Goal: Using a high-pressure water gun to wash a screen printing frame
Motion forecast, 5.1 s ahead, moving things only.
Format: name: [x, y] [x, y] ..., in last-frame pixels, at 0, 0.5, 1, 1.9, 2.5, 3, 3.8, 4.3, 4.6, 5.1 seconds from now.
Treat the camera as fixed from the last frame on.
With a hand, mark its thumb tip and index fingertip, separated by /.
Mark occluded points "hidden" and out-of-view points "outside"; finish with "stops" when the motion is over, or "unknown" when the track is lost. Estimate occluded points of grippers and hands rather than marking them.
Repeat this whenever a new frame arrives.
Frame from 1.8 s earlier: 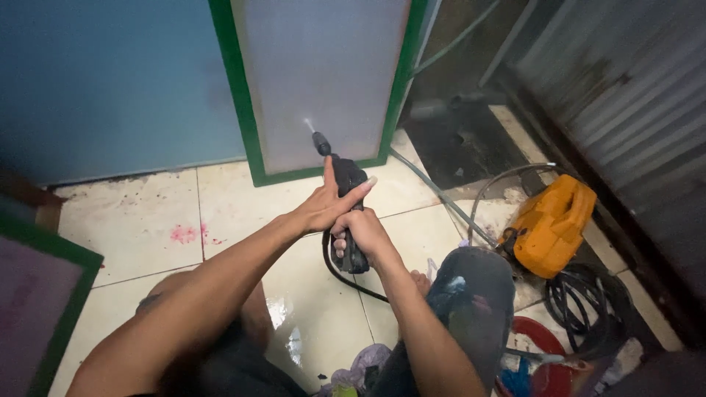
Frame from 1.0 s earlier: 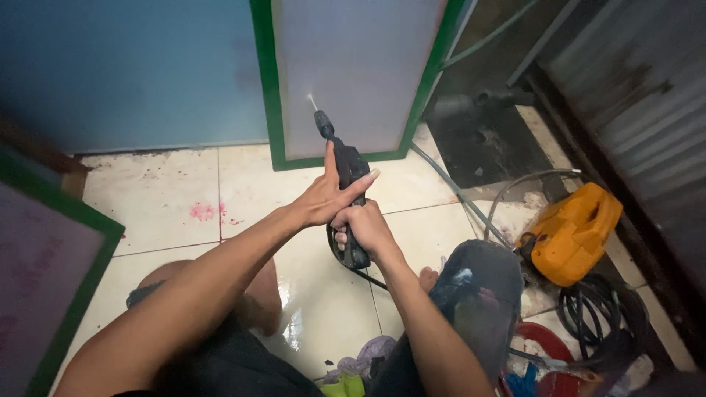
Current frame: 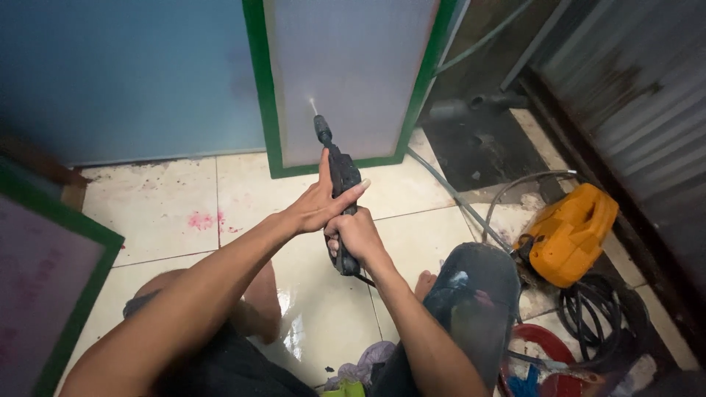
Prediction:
black pressure washer spray gun: [344, 182] [342, 183] [342, 184] [345, 190] [344, 194] [347, 197] stops
left hand: [376, 186]/[329, 148] [372, 189]/[327, 152] [372, 190]/[325, 154] [374, 196]/[329, 165] [370, 200]/[328, 169] [373, 205]/[333, 173] [382, 199]/[334, 162] stops

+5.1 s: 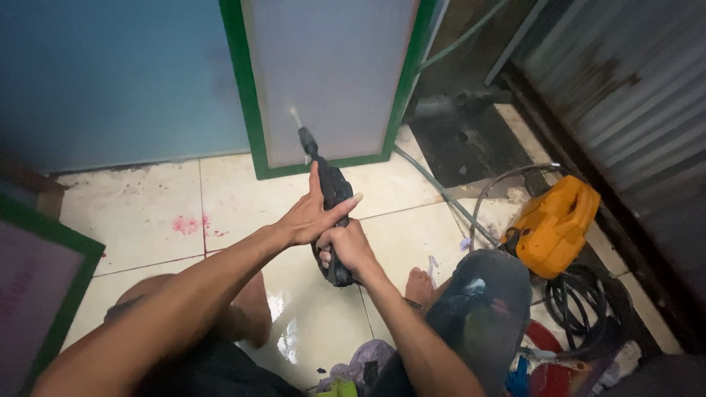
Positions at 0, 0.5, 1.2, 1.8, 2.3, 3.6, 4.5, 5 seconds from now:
black pressure washer spray gun: [336, 192] [329, 189] [331, 201] [332, 199] [329, 199] [364, 181] [416, 129] [310, 50]
left hand: [365, 200]/[317, 164] [358, 196]/[310, 160] [357, 209]/[316, 177] [359, 206]/[319, 169] [303, 149]/[313, 161] [309, 74]/[346, 81] [400, 115]/[404, 122] [320, 40]/outside
right hand: [321, 246]/[320, 244] [318, 244]/[318, 243] [313, 249]/[311, 248] [315, 250]/[313, 250] [305, 251]/[309, 251] [341, 255]/[347, 236] [396, 186]/[394, 159] [297, 123]/[302, 128]

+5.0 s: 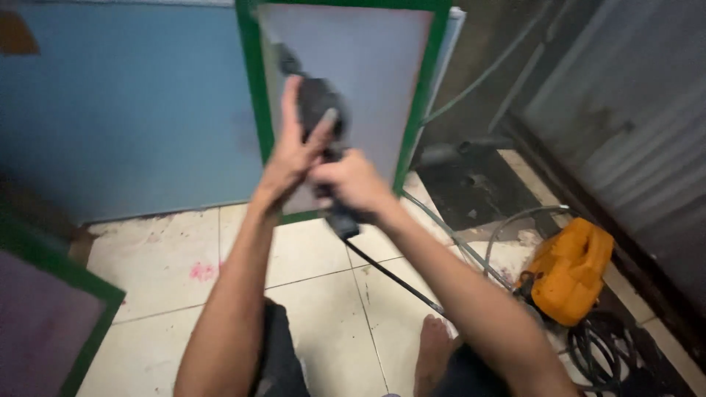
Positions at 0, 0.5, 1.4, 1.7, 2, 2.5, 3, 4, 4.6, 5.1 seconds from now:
black pressure washer spray gun: [322, 124] [309, 125] [420, 143] [442, 161] [425, 171] [380, 170] [326, 184] [302, 207] [374, 197] [424, 207]
left hand: [330, 117]/[292, 75] [323, 134]/[273, 82] [424, 158]/[411, 116] [448, 176]/[436, 131] [445, 185]/[406, 141] [411, 170]/[356, 142] [347, 176]/[300, 155] [319, 211]/[304, 189] [393, 200]/[372, 179] [446, 214]/[423, 189]
right hand: [310, 183]/[314, 187] [304, 188]/[297, 198] [390, 195]/[383, 204] [401, 209]/[400, 213] [398, 224]/[399, 226] [371, 229]/[368, 228] [319, 243]/[319, 237] [276, 259]/[278, 266] [343, 238]/[341, 241] [388, 244]/[387, 242]

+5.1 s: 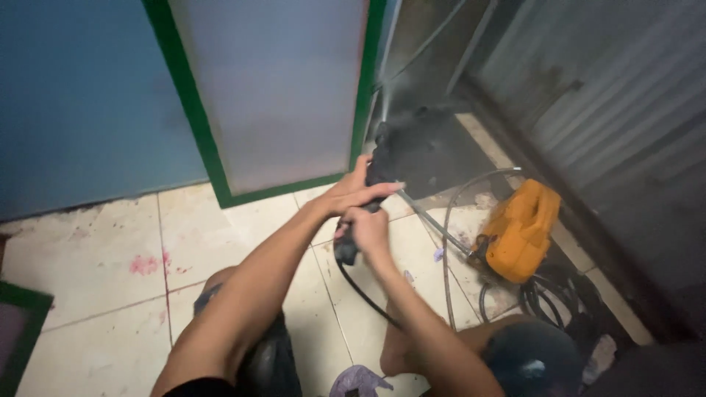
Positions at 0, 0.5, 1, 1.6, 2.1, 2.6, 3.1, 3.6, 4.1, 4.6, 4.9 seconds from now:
black pressure washer spray gun: [377, 179] [390, 196] [362, 197] [283, 221] [218, 266] [253, 252] [287, 239] [338, 229] [301, 257] [285, 265] [288, 263]
left hand: [399, 186]/[376, 159] [425, 188]/[363, 171] [392, 188]/[324, 181] [302, 206]/[250, 210] [230, 252]/[230, 254] [265, 241]/[260, 244] [299, 234]/[276, 225] [359, 232]/[333, 212] [263, 209]/[287, 214] [261, 211]/[276, 211] [268, 204]/[280, 209]
right hand: [342, 221]/[341, 219] [393, 232]/[390, 230] [376, 240]/[367, 236] [288, 266]/[287, 265] [204, 319]/[206, 319] [235, 300]/[238, 303] [265, 285]/[264, 287] [309, 269]/[309, 270] [288, 297]/[291, 290] [272, 317]/[275, 311] [274, 315]/[276, 311]

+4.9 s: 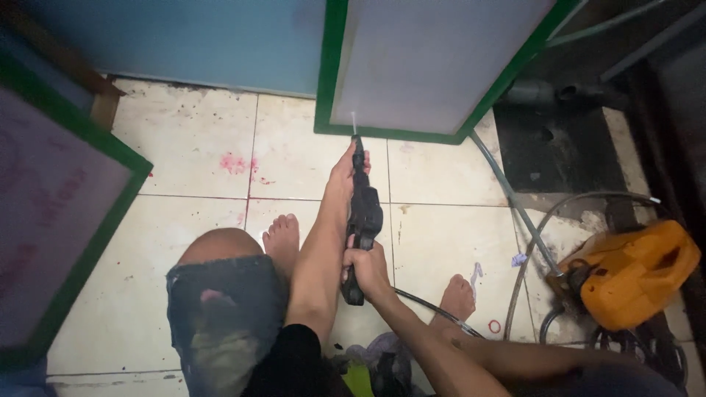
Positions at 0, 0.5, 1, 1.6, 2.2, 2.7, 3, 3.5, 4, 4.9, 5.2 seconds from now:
black pressure washer spray gun: [363, 212] [350, 196] [361, 191] [359, 192] [359, 192] stops
left hand: [357, 142]/[366, 151] [367, 157]/[356, 161] [372, 158]/[355, 151] [368, 161]/[352, 154] [367, 162]/[350, 155] [368, 161]/[356, 156] [365, 162]/[353, 157] stops
right hand: [342, 262]/[345, 259] [328, 236]/[334, 234] [340, 227]/[341, 225] stops

